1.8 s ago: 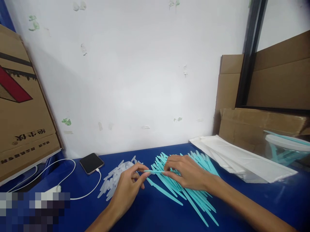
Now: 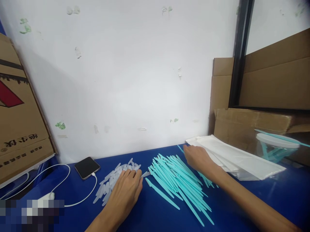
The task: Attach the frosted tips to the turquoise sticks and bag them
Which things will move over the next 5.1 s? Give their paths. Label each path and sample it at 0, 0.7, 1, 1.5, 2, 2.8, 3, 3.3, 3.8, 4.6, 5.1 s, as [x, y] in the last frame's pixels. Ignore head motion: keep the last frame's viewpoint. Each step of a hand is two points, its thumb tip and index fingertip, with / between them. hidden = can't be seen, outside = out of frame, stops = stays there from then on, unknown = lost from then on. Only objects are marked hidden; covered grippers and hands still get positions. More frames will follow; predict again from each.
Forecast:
turquoise stick: [186, 155] [166, 164] [164, 170] [165, 167] [163, 170] [162, 175] [171, 159] [193, 158] hidden hidden hidden
frosted tip: hidden hidden [139, 168] [136, 168] [138, 169] [146, 175] [160, 151] [184, 149] hidden hidden hidden
left hand: [140, 178]/[141, 181] [142, 174]/[145, 171] [139, 167]/[136, 170] [139, 166]/[136, 169] [139, 167]/[137, 171] [147, 175]/[146, 178] [144, 176]/[147, 172] [136, 176]/[139, 174] [134, 178]/[137, 182] [134, 178]/[138, 181] [141, 179]/[144, 178]
right hand: [187, 152]/[186, 154] [163, 168]/[159, 166] [162, 171]/[157, 171] [162, 167]/[158, 166] [161, 172]/[156, 171] [159, 177]/[155, 177] [169, 155]/[168, 156] [192, 153]/[193, 154] [182, 161]/[188, 164] [188, 162]/[187, 165] [186, 155]/[185, 156]

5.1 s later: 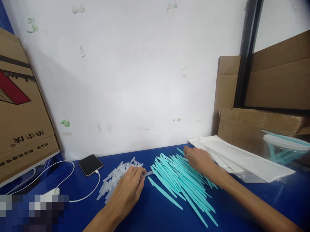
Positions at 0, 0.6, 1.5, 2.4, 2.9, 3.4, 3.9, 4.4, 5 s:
turquoise stick: [186, 155] [165, 169] [164, 172] hidden hidden hidden hidden hidden hidden
frosted tip: hidden [145, 174] [150, 174] [190, 154] hidden hidden hidden hidden hidden
turquoise stick: hidden hidden hidden hidden hidden [178, 151] [171, 160] [167, 164] [165, 169]
left hand: [144, 177]/[147, 176] [145, 175]/[149, 173] [149, 179]/[154, 168] [139, 181]/[153, 176] [141, 181]/[150, 181] [143, 176]/[148, 176] [145, 172]/[149, 165] [145, 174]/[152, 168] [148, 177]/[154, 165]
right hand: [189, 154]/[188, 155] [166, 169]/[160, 168] [162, 174]/[158, 171] [195, 156]/[195, 158] [192, 163]/[193, 167] [180, 152]/[180, 151] [171, 160]/[169, 162] [169, 163]/[167, 165] [166, 168]/[163, 169]

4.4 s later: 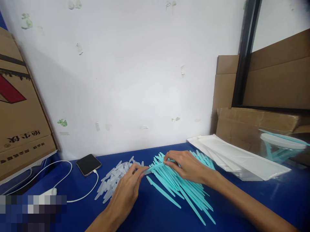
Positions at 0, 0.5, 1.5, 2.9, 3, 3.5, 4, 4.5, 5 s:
turquoise stick: [166, 163] [164, 168] [184, 148] hidden hidden hidden hidden hidden hidden
frosted tip: [145, 170] [149, 172] [173, 144] hidden hidden hidden hidden hidden hidden
turquoise stick: hidden hidden hidden hidden hidden hidden [180, 158] [161, 166] [161, 170]
frosted tip: hidden hidden hidden hidden hidden hidden hidden [140, 170] [145, 175]
pile of turquoise sticks: [180, 183] [180, 183] [180, 183] [180, 183] [180, 183] [174, 184] stops
left hand: [143, 173]/[150, 168] [146, 176]/[153, 164] [141, 178]/[142, 166] unknown
right hand: [167, 162]/[166, 164] [164, 167]/[162, 169] [180, 146]/[181, 148] [190, 164]/[191, 167] [189, 163]/[191, 167] [178, 167]/[182, 171] [178, 157]/[179, 159] [163, 165]/[160, 167] [162, 170]/[160, 171]

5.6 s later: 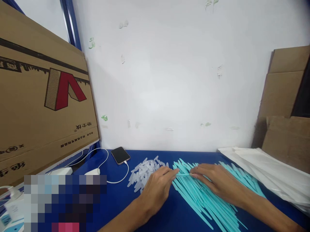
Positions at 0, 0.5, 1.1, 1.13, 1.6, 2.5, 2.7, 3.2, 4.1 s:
turquoise stick: [195, 174] [194, 179] [229, 171] [230, 173] hidden hidden hidden hidden hidden
frosted tip: [178, 174] [182, 177] [215, 163] [215, 166] hidden hidden hidden hidden hidden
turquoise stick: hidden hidden hidden hidden hidden hidden hidden [223, 181] [206, 171]
left hand: [174, 178]/[182, 170] [177, 178]/[185, 170] [161, 176]/[165, 169] [162, 176]/[166, 170] [160, 178]/[165, 179] [163, 175]/[164, 176] [166, 176]/[165, 178] [167, 176]/[167, 179] [168, 175]/[173, 169]
right hand: [193, 175]/[188, 176] [192, 179]/[186, 179] [221, 166]/[225, 169] [222, 167]/[225, 169] [213, 172]/[216, 175] [217, 177]/[217, 180] [216, 175]/[218, 180] [219, 177]/[220, 180] [198, 168]/[192, 169]

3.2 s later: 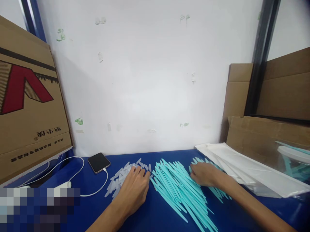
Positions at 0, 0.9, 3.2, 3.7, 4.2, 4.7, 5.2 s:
turquoise stick: [197, 177] [182, 169] hidden hidden hidden hidden hidden
turquoise stick: hidden hidden hidden [186, 175] [184, 164] [172, 169] [171, 173]
left hand: [147, 180]/[147, 182] [148, 178]/[153, 172] [135, 188]/[142, 183] [135, 179]/[146, 173] [152, 172]/[154, 168] [150, 166]/[147, 167] [150, 166]/[147, 167]
right hand: [193, 173]/[195, 175] [175, 168]/[170, 169] unknown

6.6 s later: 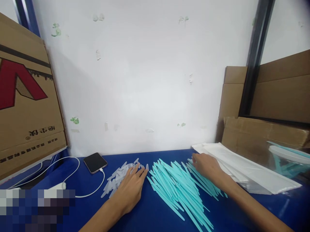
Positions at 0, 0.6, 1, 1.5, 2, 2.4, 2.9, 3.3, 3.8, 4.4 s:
turquoise stick: hidden [193, 171] [180, 165] [172, 176] [197, 165] [201, 170] hidden hidden hidden hidden
frosted tip: hidden hidden [143, 166] [153, 173] [184, 156] [189, 161] hidden hidden hidden hidden
turquoise stick: hidden hidden hidden hidden hidden hidden [189, 175] [188, 167] [172, 170] [176, 165]
frosted tip: hidden hidden hidden hidden hidden hidden hidden hidden [149, 169] [158, 160]
left hand: [139, 181]/[149, 170] [135, 179]/[144, 180] [147, 167]/[149, 166] [155, 171]/[152, 173] [143, 179]/[151, 166] [140, 180]/[150, 172] [136, 180]/[149, 176] [145, 175]/[149, 177] [147, 170]/[154, 168] [148, 169]/[152, 161]
right hand: [197, 161]/[195, 162] [188, 169]/[189, 171] [175, 165]/[171, 164] [168, 178]/[164, 177] [191, 160]/[193, 161] [189, 163]/[193, 163] [181, 168]/[184, 171] [183, 163]/[185, 166] [171, 170]/[168, 174] [171, 164]/[170, 165]

